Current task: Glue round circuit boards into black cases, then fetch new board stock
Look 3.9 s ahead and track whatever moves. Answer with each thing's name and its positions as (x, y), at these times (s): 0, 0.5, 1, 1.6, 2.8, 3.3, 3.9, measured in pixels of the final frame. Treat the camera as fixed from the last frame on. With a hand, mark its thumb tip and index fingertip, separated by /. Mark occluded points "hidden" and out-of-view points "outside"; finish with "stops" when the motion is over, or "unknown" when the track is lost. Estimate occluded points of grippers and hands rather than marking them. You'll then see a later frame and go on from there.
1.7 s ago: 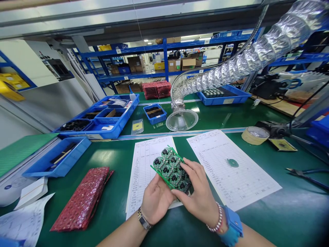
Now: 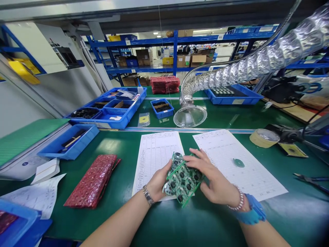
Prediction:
green circuit board panel: (185, 183) (222, 240) (218, 238) (189, 177) (186, 179) (186, 179) (189, 175)
stack of green circuit board panels: (174, 173) (186, 192) (180, 173) (175, 177) (184, 181) (184, 181) (184, 176)
left hand: (172, 161)/(182, 160) (180, 168)/(186, 164) (177, 167)/(177, 157) (172, 165)/(176, 159) (184, 173)/(184, 164) (185, 174)/(184, 164) (177, 163)/(181, 158)
right hand: (205, 181)/(187, 165) (190, 171)/(179, 166) outside/(204, 225) (201, 188)/(185, 179) (193, 167)/(195, 171) (194, 166)/(199, 174) (194, 166)/(188, 157)

